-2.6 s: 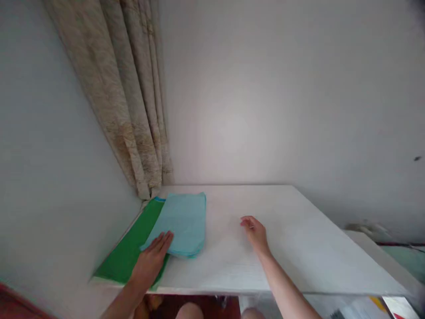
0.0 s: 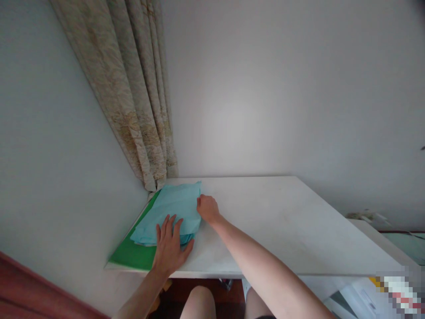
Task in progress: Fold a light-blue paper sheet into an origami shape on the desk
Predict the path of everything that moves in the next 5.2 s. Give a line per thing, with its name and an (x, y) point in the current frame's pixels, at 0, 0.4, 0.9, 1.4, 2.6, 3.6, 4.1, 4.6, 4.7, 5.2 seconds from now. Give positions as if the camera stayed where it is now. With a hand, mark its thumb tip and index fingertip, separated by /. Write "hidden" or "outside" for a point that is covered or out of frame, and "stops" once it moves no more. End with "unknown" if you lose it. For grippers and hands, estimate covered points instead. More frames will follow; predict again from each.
light-blue paper sheet: (173, 210) (216, 204) (230, 209) (233, 209) (230, 203) (234, 201) (233, 204) (231, 209) (232, 212) (239, 230)
left hand: (189, 238)/(183, 221) (190, 239)/(185, 219) (190, 238)/(191, 237) (190, 214)/(196, 210) (220, 190)/(217, 188) (220, 189)/(219, 188) (212, 190)/(214, 190) (215, 189)/(217, 188) (218, 192)/(220, 190) (238, 235)/(238, 216)
right hand: (200, 200)/(200, 202) (238, 203)/(234, 205) (250, 202)/(253, 211) (254, 200)/(258, 202) (248, 192)/(248, 190) (250, 190)/(249, 188) (252, 192)/(249, 191) (248, 198)/(243, 195) (248, 201)/(242, 198) (241, 216)/(235, 207)

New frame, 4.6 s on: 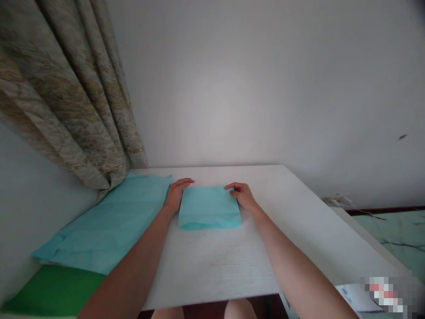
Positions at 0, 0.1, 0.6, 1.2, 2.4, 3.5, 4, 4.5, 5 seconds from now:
light-blue paper sheet: (209, 207) (209, 212) (217, 237) (212, 241) (211, 241) (211, 238) (210, 236) (211, 235) (212, 232)
left hand: (190, 183)/(193, 182) (194, 188)/(197, 185) (216, 243)/(217, 217) (208, 243)/(205, 219) (210, 242)/(202, 220) (210, 253)/(210, 224) (208, 251)/(210, 223) (209, 243)/(208, 218) (203, 246)/(208, 223)
right hand: (230, 194)/(225, 190) (230, 197)/(223, 194) (220, 220)/(213, 208) (210, 239)/(212, 217) (209, 223)/(210, 205) (210, 220)/(211, 203) (210, 218)/(210, 203) (208, 225)/(203, 210) (216, 217)/(208, 204)

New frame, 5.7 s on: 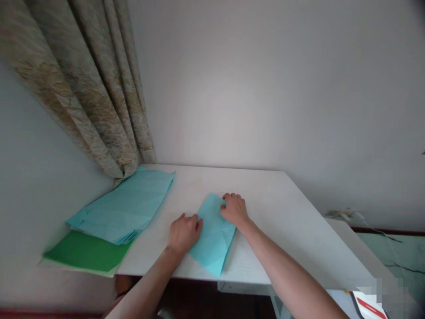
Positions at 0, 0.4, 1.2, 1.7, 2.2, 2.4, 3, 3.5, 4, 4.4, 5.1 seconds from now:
light-blue paper sheet: (213, 232) (209, 226) (199, 206) (193, 207) (205, 211) (204, 207) (204, 210) (206, 208) (203, 222) (199, 223) (209, 216)
left hand: (200, 220)/(196, 224) (198, 211)/(194, 217) (186, 204)/(188, 200) (183, 198)/(186, 195) (202, 220)/(204, 220) (200, 216)/(201, 217) (201, 218)/(199, 224) (200, 215)/(197, 223) (199, 214)/(195, 226) (196, 201)/(197, 211) (206, 200)/(206, 207)
right hand: (224, 206)/(224, 199) (219, 197)/(218, 190) (214, 203)/(211, 201) (213, 211)/(209, 216) (212, 199)/(214, 203) (211, 199)/(212, 202) (212, 198)/(216, 204) (206, 207)/(206, 206) (206, 205)/(210, 210) (207, 202)/(211, 211) (213, 196)/(216, 203)

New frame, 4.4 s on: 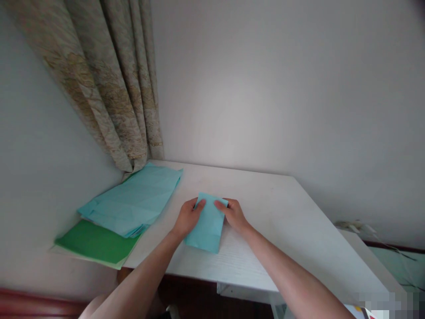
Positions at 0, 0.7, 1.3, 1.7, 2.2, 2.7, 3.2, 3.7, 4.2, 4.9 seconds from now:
light-blue paper sheet: (207, 222) (217, 217) (210, 198) (214, 199) (216, 210) (211, 229) (210, 235) (206, 215) (201, 206) (212, 202)
left hand: (205, 200)/(205, 210) (215, 200)/(214, 207) (207, 201)/(203, 211) (209, 202)/(207, 212) (211, 210)/(207, 221) (210, 206)/(211, 213) (211, 209)/(210, 220) (199, 196)/(198, 206) (191, 191)/(192, 200) (209, 205)/(205, 212)
right hand: (216, 202)/(219, 211) (222, 196)/(224, 203) (214, 207)/(214, 213) (212, 215)/(210, 216) (219, 201)/(218, 201) (215, 205)/(216, 206) (215, 205)/(215, 208) (216, 204)/(221, 207) (211, 226)/(210, 223) (217, 202)/(216, 204)

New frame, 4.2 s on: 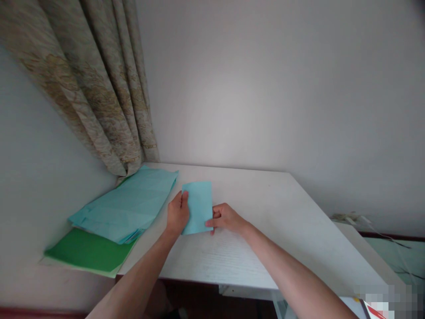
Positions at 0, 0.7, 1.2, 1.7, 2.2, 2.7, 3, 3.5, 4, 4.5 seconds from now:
light-blue paper sheet: (197, 207) (208, 202) (207, 213) (208, 215) (205, 214) (201, 221) (199, 223) (199, 220) (200, 221) (205, 229)
left hand: (186, 192)/(188, 202) (206, 206)/(201, 213) (207, 215)/(197, 227) (207, 216)/(200, 227) (204, 208)/(199, 217) (186, 204)/(186, 204) (199, 214)/(203, 209) (210, 220)/(209, 206) (202, 214)/(206, 207) (206, 231)/(212, 220)
right hand: (207, 227)/(207, 224) (213, 203)/(213, 204) (220, 196)/(219, 189) (218, 199)/(215, 191) (215, 201)/(215, 201) (221, 197)/(223, 202) (219, 206)/(218, 196) (217, 201)/(216, 192) (211, 216)/(206, 214) (209, 217)/(204, 206)

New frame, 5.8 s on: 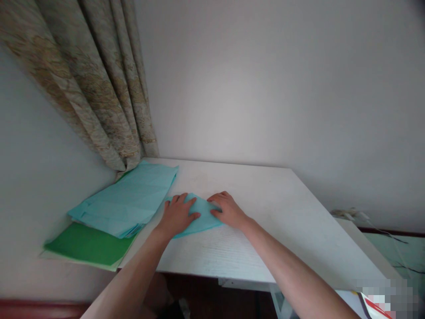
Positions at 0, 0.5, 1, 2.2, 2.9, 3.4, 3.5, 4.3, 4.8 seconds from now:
light-blue paper sheet: (200, 215) (216, 236) (225, 229) (225, 230) (221, 223) (216, 218) (214, 216) (209, 207) (210, 206)
left hand: (197, 212)/(196, 199) (209, 223)/(205, 230) (208, 218)/(211, 216) (208, 233)/(208, 203) (211, 231)/(207, 208) (212, 230)/(206, 207) (211, 228)/(206, 207) (202, 211)/(203, 200) (204, 214)/(205, 201)
right hand: (213, 211)/(206, 202) (220, 202)/(215, 200) (212, 212)/(204, 201) (209, 219)/(202, 201) (219, 203)/(219, 190) (218, 205)/(218, 191) (217, 206)/(217, 191) (209, 221)/(207, 195) (207, 226)/(205, 200)

